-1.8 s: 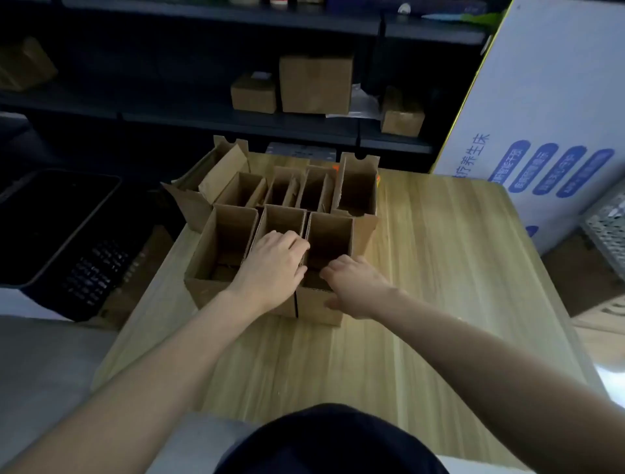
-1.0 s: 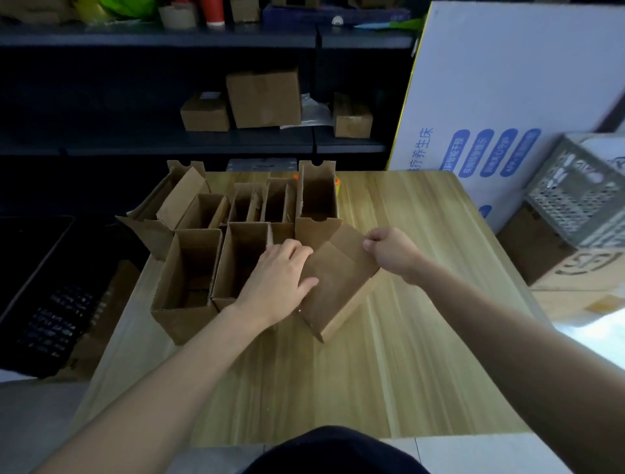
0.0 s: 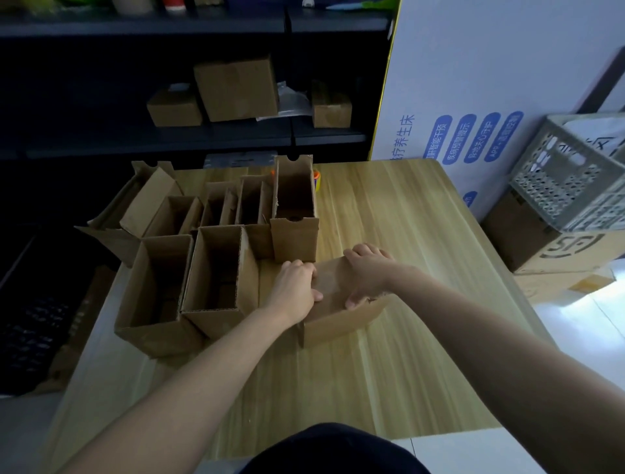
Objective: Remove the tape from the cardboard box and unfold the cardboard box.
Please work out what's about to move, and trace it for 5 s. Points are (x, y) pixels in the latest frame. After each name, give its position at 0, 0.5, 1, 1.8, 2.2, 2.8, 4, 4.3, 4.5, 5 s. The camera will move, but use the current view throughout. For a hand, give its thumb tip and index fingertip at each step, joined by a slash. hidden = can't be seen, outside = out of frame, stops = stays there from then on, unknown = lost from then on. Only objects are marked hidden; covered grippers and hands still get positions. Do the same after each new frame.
plain brown cardboard box: (340, 301) (342, 299) (347, 295) (351, 303) (352, 302) (365, 296) (358, 271) stops
strip of clear packing tape: hidden hidden hidden hidden hidden (360, 295) (353, 254) stops
left hand: (322, 288)/(316, 267) (335, 294)/(320, 258) (329, 292)/(313, 251) (336, 343)/(345, 295) (330, 330)/(342, 294) (352, 292)/(357, 257) (336, 247)/(337, 241) (326, 249)/(324, 246) (325, 252)/(325, 251) (326, 249)/(329, 247)
right hand: (343, 305)/(343, 248) (344, 304)/(343, 248) (352, 278)/(375, 228) (380, 295)/(385, 271) (390, 328)/(393, 296) (400, 257)/(405, 260) (365, 279)/(375, 228) (365, 276)/(372, 225) (367, 277)/(370, 227) (367, 279)/(370, 230)

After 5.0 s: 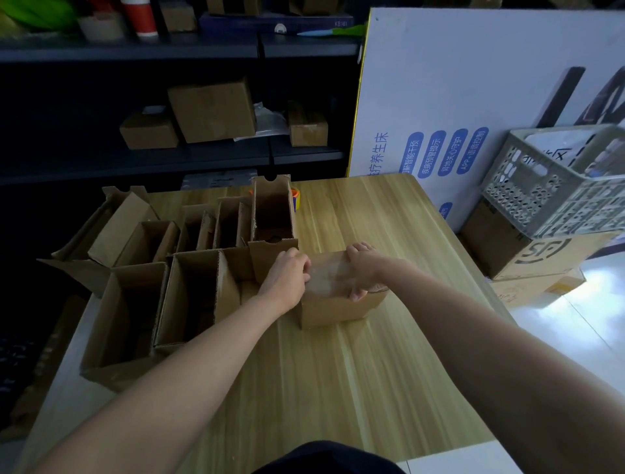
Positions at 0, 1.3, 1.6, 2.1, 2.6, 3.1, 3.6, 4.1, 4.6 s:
plain brown cardboard box: (338, 291) (338, 290) (338, 290) (336, 290) (343, 291) (323, 295) (306, 310) (296, 316) (306, 303)
strip of clear packing tape: (329, 274) (333, 272) (331, 271) (319, 274) (317, 269) (325, 262) (321, 275) (310, 277) (305, 280)
left hand: (306, 270)/(309, 268) (318, 272)/(320, 276) (325, 278)/(316, 273) (301, 275)/(295, 272) (304, 264)/(305, 264) (302, 252)/(306, 247) (300, 260)/(306, 256) (294, 258)/(295, 257) (287, 254)/(286, 257)
right hand: (349, 299)/(349, 248) (350, 296)/(346, 246) (349, 294)/(344, 246) (348, 294)/(345, 243) (328, 303)/(332, 239) (319, 291)/(338, 237) (358, 301)/(345, 278) (313, 322)/(320, 268) (324, 311)/(325, 260)

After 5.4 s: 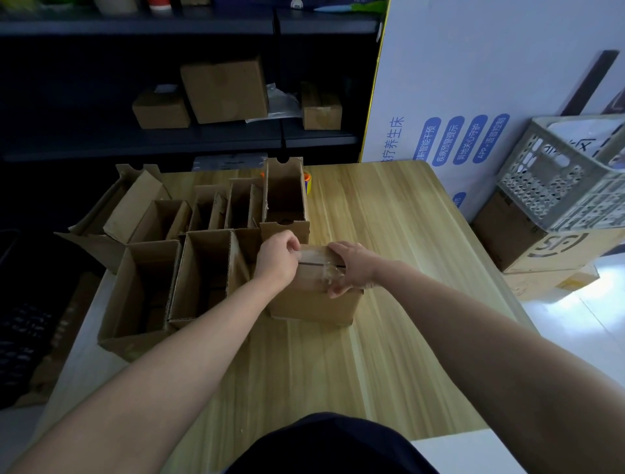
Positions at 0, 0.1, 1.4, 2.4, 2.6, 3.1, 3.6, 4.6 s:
plain brown cardboard box: (315, 288) (315, 289) (314, 283) (347, 292) (346, 293) (347, 291) (360, 288) (376, 285)
strip of clear packing tape: (317, 266) (325, 265) (305, 255) (313, 262) (315, 261) (293, 256) (292, 257) (317, 256)
left hand: (298, 247)/(300, 248) (318, 245)/(314, 252) (305, 264)/(291, 256) (298, 261)/(304, 269) (332, 268)/(307, 251) (290, 258)/(280, 251) (280, 255)/(280, 253) (306, 255)/(306, 244)
right hand: (327, 297)/(328, 242) (327, 296)/(328, 242) (319, 294)/(324, 246) (338, 301)/(336, 245) (339, 301)/(337, 244) (339, 299)/(337, 244) (360, 296)/(346, 241) (337, 261)/(323, 248)

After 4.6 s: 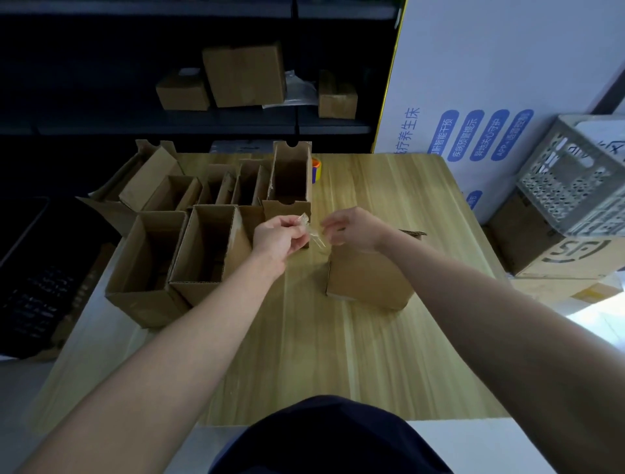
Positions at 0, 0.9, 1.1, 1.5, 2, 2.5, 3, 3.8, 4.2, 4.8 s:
strip of clear packing tape: (312, 234) (292, 308) (296, 315) (294, 307) (296, 310) (298, 326) (299, 325) (297, 321) (292, 319) (293, 313)
left hand: (302, 231)/(303, 221) (287, 307)/(296, 310) (288, 313)/(296, 312) (288, 313)/(305, 271) (291, 303)/(292, 286) (295, 321)/(291, 303) (293, 323)/(295, 299) (290, 315)/(288, 309) (292, 314)/(287, 289) (287, 306)/(287, 301)
right hand: (331, 239)/(320, 227) (336, 248)/(322, 242) (334, 251)/(323, 243) (336, 246)/(322, 242) (336, 248)/(323, 242) (335, 247)/(323, 242) (338, 248)/(323, 242) (338, 244)/(322, 241) (340, 239)/(323, 234) (340, 235)/(327, 234)

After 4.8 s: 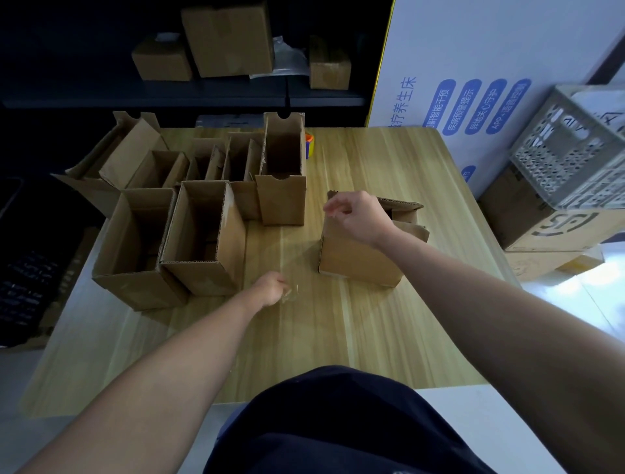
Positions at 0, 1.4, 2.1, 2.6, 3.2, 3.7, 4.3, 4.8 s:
left hand: (283, 285)/(283, 279) (281, 300)/(282, 300) (282, 300)/(285, 288) (298, 297)/(287, 282) (301, 301)/(275, 267) (350, 219)/(331, 208) (351, 213)/(340, 191) (343, 221)/(338, 193)
right hand: (338, 209)/(324, 209) (347, 212)/(329, 216) (344, 219)/(329, 221) (341, 219)/(326, 222) (340, 215)/(326, 218) (366, 222)/(364, 212) (374, 222)/(414, 185) (391, 227)/(428, 182)

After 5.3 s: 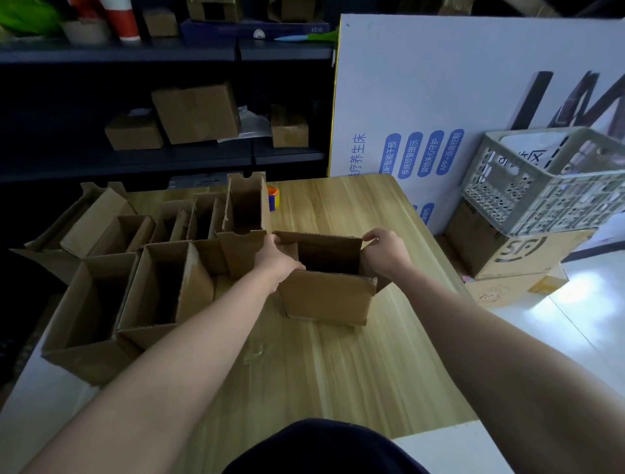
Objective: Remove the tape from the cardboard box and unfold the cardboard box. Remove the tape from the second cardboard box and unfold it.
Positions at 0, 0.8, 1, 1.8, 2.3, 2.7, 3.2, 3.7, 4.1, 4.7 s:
plain brown cardboard box: (327, 279) (352, 308) (357, 304) (334, 295) stops
cardboard box with notched flaps: (246, 225) (246, 225) (246, 225) (246, 225) (246, 223) (250, 226) (310, 257) (316, 273) (321, 275) (322, 275)
left hand: (303, 265)/(280, 237) (294, 261)/(302, 258) (306, 280)/(296, 277) (305, 275)/(312, 267) (213, 245)/(220, 234) (237, 248)/(209, 222) (284, 238)/(276, 222) (285, 258)/(283, 238) (295, 257)/(295, 246) (298, 244)/(299, 243)
right hand: (370, 252)/(364, 239) (366, 286)/(379, 289) (381, 279)/(384, 274) (337, 270)/(335, 256) (256, 239)/(250, 232) (269, 180)/(262, 177) (354, 213)/(353, 217) (308, 263)/(317, 217) (320, 266)/(324, 220) (323, 264)/(329, 221)

